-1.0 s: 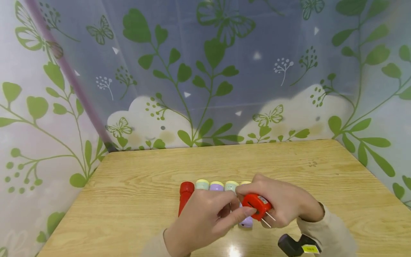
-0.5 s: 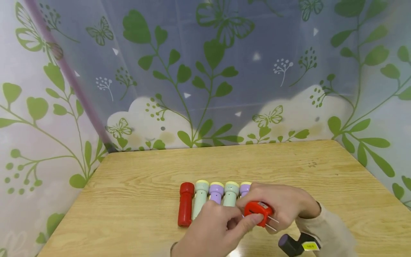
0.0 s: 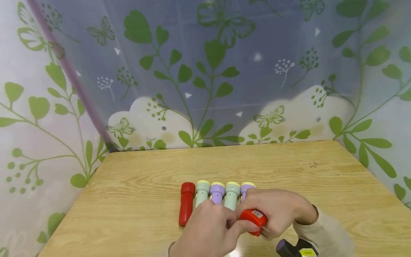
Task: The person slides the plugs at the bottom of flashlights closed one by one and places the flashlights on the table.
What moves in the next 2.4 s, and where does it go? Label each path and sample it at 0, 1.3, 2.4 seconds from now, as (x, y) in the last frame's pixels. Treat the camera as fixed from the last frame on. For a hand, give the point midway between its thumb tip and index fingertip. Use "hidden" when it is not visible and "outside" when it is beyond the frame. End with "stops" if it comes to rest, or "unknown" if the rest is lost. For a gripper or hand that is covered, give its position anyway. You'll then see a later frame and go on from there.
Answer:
red flashlight with white rim: (254, 218) (266, 204) hidden
left hand: (240, 226) (215, 186) unknown
right hand: (253, 223) (260, 206) unknown

